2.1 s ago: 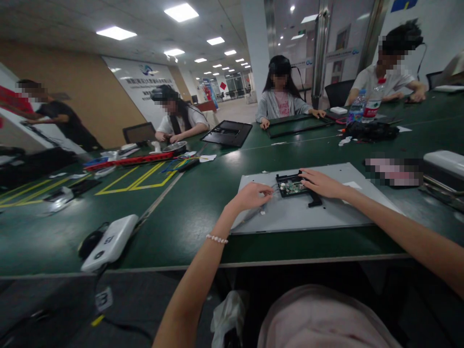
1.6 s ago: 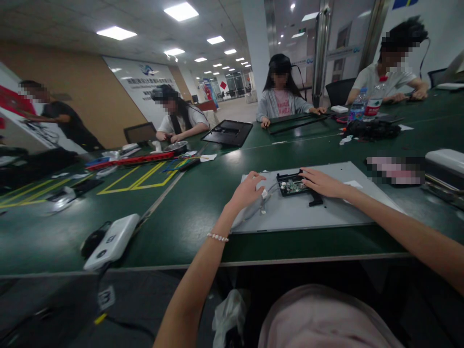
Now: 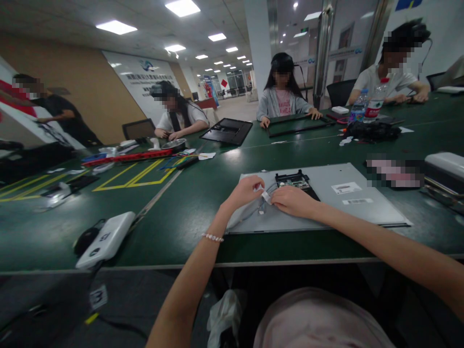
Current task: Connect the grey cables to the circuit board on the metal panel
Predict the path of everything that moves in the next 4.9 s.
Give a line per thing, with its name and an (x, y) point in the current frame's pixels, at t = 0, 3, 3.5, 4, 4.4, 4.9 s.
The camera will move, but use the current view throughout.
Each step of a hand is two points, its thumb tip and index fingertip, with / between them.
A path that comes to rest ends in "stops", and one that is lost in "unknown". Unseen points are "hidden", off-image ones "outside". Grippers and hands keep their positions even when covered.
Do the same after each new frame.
left hand: (261, 190)/(264, 189) (268, 200)/(264, 196) (268, 199)/(265, 196) (269, 198)/(264, 195) (258, 182)/(257, 184) (258, 183)/(257, 187)

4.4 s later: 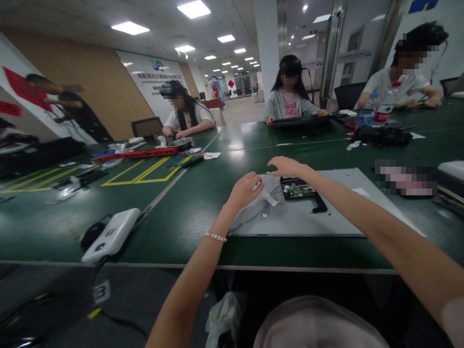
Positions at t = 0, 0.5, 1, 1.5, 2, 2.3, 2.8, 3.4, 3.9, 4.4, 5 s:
circuit board in black bracket: (299, 189) (299, 189) (299, 189) (299, 189) (301, 187) (305, 186) (309, 187) stops
grey cables with white tag: (270, 199) (268, 197) (271, 196) (270, 197) (280, 200) stops
left hand: (263, 183)/(262, 186) (263, 185)/(262, 188) (263, 186)/(263, 190) (264, 187)/(262, 191) (277, 180)/(276, 168) (294, 176)/(284, 164) (298, 199)/(292, 168) stops
right hand: (273, 173)/(268, 166) (272, 170)/(270, 171) (268, 174)/(270, 172) (283, 169)/(282, 171) (305, 169)/(301, 170) (302, 170)/(298, 171) (297, 170)/(292, 170) (296, 177)/(290, 178) (294, 176)/(291, 178) (297, 178)/(292, 179) (302, 170)/(295, 170)

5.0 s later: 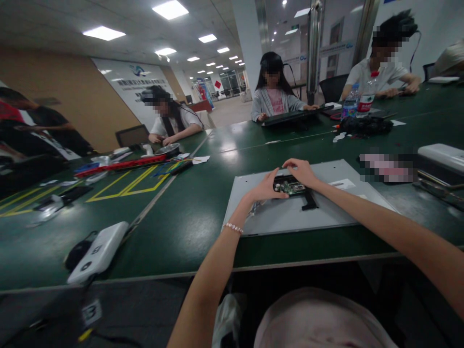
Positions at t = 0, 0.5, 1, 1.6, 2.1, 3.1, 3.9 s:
grey metal panel: (308, 196) (308, 196) (308, 196) (303, 198) (303, 199) (303, 198) (296, 197)
circuit board in black bracket: (291, 187) (289, 188) (288, 189) (281, 187) stops
left hand: (289, 198)/(279, 168) (247, 171)/(244, 175) (249, 178)/(239, 176) (246, 181)/(238, 176) (246, 181)/(238, 176) (241, 174)/(234, 171) unknown
right hand: (289, 168)/(283, 168) (289, 170)/(285, 170) (287, 171)/(283, 166) (316, 174)/(315, 162) (315, 165)/(317, 154) (320, 167)/(317, 165) (330, 154)/(323, 155)

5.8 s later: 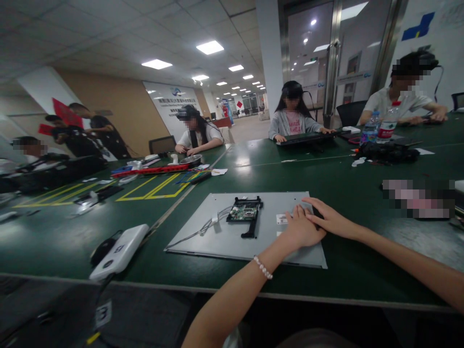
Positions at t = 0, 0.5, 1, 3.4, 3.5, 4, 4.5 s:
grey metal panel: (252, 225) (242, 224) (236, 225) (241, 227) (241, 226) (242, 225) (253, 225)
circuit board in black bracket: (244, 213) (244, 213) (244, 213) (244, 213) (222, 208) (223, 205) (247, 215)
white tape strip: hidden hidden hidden hidden (222, 188) (235, 197) (235, 197)
left hand: (326, 229)/(309, 209) (313, 226)/(301, 207) (305, 224)/(297, 202) (205, 198)/(208, 199) (216, 192)/(219, 192) (212, 194)/(211, 186) (199, 204)/(203, 203)
right hand: (308, 217)/(300, 201) (309, 217)/(300, 201) (308, 222)/(301, 213) (303, 256)/(286, 239) unknown

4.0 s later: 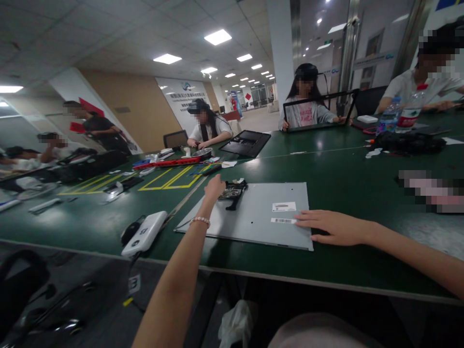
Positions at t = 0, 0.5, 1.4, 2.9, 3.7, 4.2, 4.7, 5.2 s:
grey metal panel: (250, 212) (260, 214) (287, 218) (300, 219) (320, 223) (327, 222) stops
circuit board in black bracket: (232, 191) (283, 201) stops
left hand: (222, 183)/(221, 176) (210, 193)/(213, 192) (222, 194)/(222, 193) (234, 189)/(235, 189) (242, 188)/(242, 189) (250, 192)/(250, 186) (252, 195)/(252, 185) (274, 204)/(282, 178)
right hand: (315, 242)/(296, 225) (324, 210)/(311, 198) (349, 178)/(342, 177) (359, 174)/(355, 172) (366, 179)/(363, 172) unknown

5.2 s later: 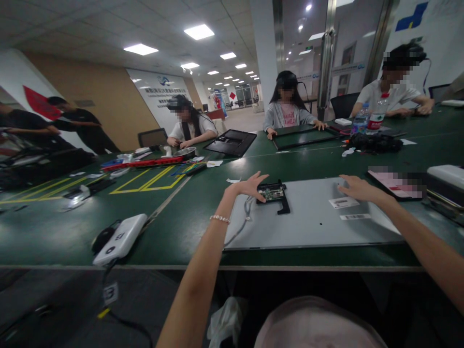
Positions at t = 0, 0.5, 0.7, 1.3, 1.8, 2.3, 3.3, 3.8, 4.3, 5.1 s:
circuit board in black bracket: (272, 193) (275, 192) (283, 194) (299, 202) stops
left hand: (261, 201)/(268, 177) (261, 207)/(269, 181) (271, 209)/(277, 182) (284, 223)/(292, 188) (282, 217)/(290, 187) (238, 186)/(241, 183) (232, 186)/(236, 183) (232, 184)/(236, 184) (268, 179)/(270, 179) (286, 193)/(290, 194)
right hand: (338, 188)/(338, 177) (336, 189)/(337, 178) (333, 188)/(333, 175) (312, 211)/(304, 184) (316, 214)/(305, 187) stops

